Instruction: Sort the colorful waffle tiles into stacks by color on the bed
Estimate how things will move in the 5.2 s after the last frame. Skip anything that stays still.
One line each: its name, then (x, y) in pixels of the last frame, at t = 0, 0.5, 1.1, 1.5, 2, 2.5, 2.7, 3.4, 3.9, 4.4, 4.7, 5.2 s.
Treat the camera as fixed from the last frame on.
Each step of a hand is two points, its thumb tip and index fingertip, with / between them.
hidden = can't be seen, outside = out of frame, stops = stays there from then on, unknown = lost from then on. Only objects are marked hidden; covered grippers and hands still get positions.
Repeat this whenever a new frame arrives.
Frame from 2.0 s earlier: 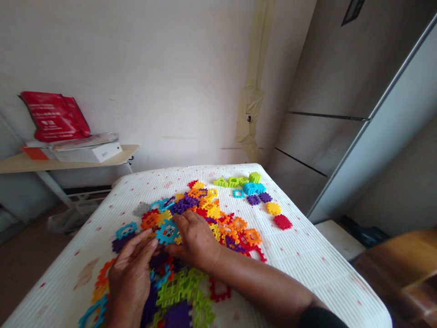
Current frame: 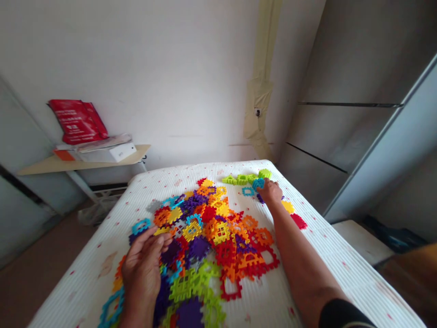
light blue frame tile: (141, 226) (141, 226) (138, 228) (129, 220) (183, 219) (185, 230) (182, 231) (205, 203) (248, 188) (247, 189) (247, 189) hidden
left hand: (163, 236)/(156, 227) (112, 247)/(108, 243) (130, 215)/(127, 212) (133, 221)/(126, 212) (182, 230)/(172, 212) (174, 232)/(165, 219) (170, 232)/(161, 221) (169, 230)/(155, 219) (167, 230)/(155, 220) (169, 231)/(158, 220) (168, 231)/(158, 221) (165, 213)/(170, 210)
right hand: (260, 187)/(265, 182) (256, 180)/(261, 173) (256, 172)/(259, 167) (259, 171)/(261, 166) (205, 208)/(202, 205) (191, 226)/(188, 222) (186, 234)/(184, 221) (204, 213)/(207, 204) (246, 191)/(250, 191) (245, 193)/(249, 192) (244, 192)/(249, 191) (236, 188)/(240, 188)

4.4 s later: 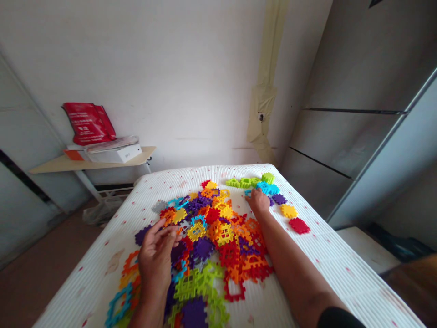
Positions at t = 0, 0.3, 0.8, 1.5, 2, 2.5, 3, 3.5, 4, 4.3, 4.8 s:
light blue frame tile: (182, 202) (182, 202) (182, 202) (188, 203) (200, 226) (199, 225) (249, 189) (250, 191) (247, 191) (251, 193) (251, 193)
left hand: (175, 230)/(164, 220) (174, 230)/(164, 220) (172, 213)/(176, 210) (180, 206)/(180, 203) (190, 231)/(195, 231) (189, 231)/(194, 231) (189, 231)/(192, 224) (188, 231)/(194, 224) (196, 232)/(198, 223) (198, 237)/(200, 232) (198, 237)/(199, 231)
right hand: (248, 196)/(252, 195) (247, 195)/(252, 194) (240, 190)/(244, 191) (233, 191)/(233, 195) (206, 219)/(208, 217) (201, 235)/(203, 224) (248, 194)/(252, 193) (249, 195)/(253, 194) (244, 193)/(247, 192) (209, 212)/(208, 209) (203, 223)/(204, 222)

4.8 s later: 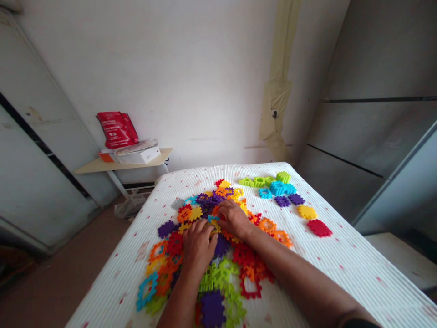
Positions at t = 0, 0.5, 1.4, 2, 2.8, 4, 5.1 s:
light blue frame tile: (213, 219) (212, 210) (200, 217) (218, 199) (264, 189) hidden hidden
left hand: (214, 233)/(215, 228) (210, 229)/(212, 221) (191, 222)/(194, 229) (192, 222)/(196, 222) (198, 222)/(201, 223) (187, 201)/(188, 200) (193, 200)/(188, 189)
right hand: (219, 220)/(219, 219) (221, 211)/(220, 212) (206, 232)/(207, 219) (221, 208)/(223, 197) (264, 193)/(268, 192) (254, 185)/(257, 187) (254, 179)/(256, 185)

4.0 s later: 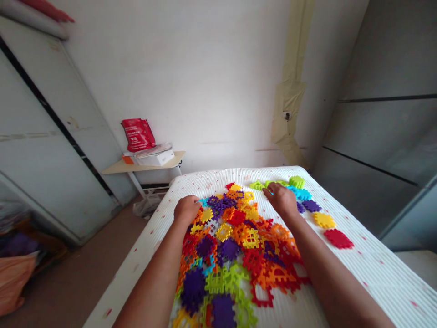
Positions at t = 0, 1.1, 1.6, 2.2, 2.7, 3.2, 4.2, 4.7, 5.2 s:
light blue frame tile: (203, 202) (202, 197) (207, 202) (216, 219) (219, 215) (276, 192) stops
left hand: (199, 203)/(200, 202) (204, 202)/(200, 191) (205, 198)/(205, 201) (210, 220)/(212, 217) (213, 219)/(214, 218) (209, 219)/(211, 217) (211, 220)/(214, 218) (204, 202)/(204, 198) (215, 202)/(210, 194)
right hand: (266, 189)/(269, 191) (266, 183)/(268, 189) (253, 192)/(254, 197) (217, 230)/(224, 217) (222, 223)/(222, 210) (275, 197)/(278, 195) (276, 199)/(279, 197) (267, 195)/(270, 194) (266, 195)/(268, 196)

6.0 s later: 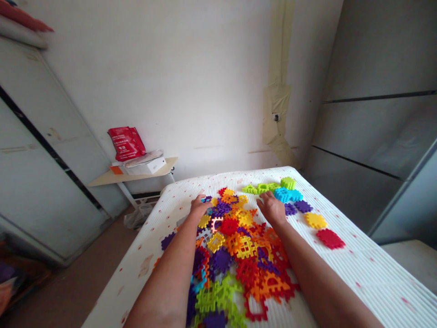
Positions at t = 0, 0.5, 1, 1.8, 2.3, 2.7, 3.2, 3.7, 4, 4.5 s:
light blue window tile: hidden hidden (209, 212) (196, 229) (206, 246) (205, 240) (211, 243) (205, 247) (203, 249) (201, 241)
light blue frame tile: (206, 200) (205, 201) (204, 202) (199, 220) (191, 227) (189, 229) (199, 232) (187, 234) (187, 235) (181, 235)
left hand: (211, 203)/(206, 198) (213, 203)/(211, 202) (211, 207)/(210, 196) (195, 235)/(199, 211) (198, 235)/(185, 220) (197, 236)/(181, 223) (205, 241)/(199, 237) (199, 239)/(192, 238) (199, 241)/(192, 241) (194, 238)/(185, 240)
right hand: (259, 199)/(260, 199) (260, 199)/(260, 199) (256, 208)/(254, 204) (238, 221)/(227, 218) (216, 237)/(216, 230) (206, 255)/(208, 230) (217, 241)/(200, 235) (220, 246)/(201, 246) (220, 246)/(200, 238) (207, 252)/(204, 234)

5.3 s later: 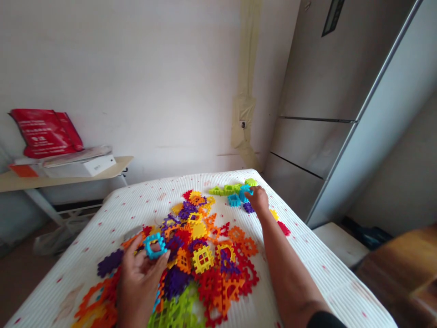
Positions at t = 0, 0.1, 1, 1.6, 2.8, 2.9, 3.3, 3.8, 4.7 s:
light blue frame tile: (155, 246) (158, 246) (160, 245) (165, 246) (161, 243) (161, 243) (174, 222) (232, 195) (232, 197)
left hand: (169, 251)/(144, 235) (171, 251)/(148, 234) (172, 249)/(151, 233) (172, 252)/(155, 241) (155, 250)/(148, 255) (155, 250)/(149, 254) (150, 249)/(146, 249) (151, 250)/(147, 250) (147, 251)/(145, 251)
right hand: (248, 193)/(250, 189) (248, 193)/(250, 190) (246, 195)/(249, 193) (185, 225)/(184, 223) (160, 261)/(164, 241) (162, 259)/(164, 241) (179, 233)/(179, 222) (232, 201)/(235, 201) (230, 200)/(232, 198)

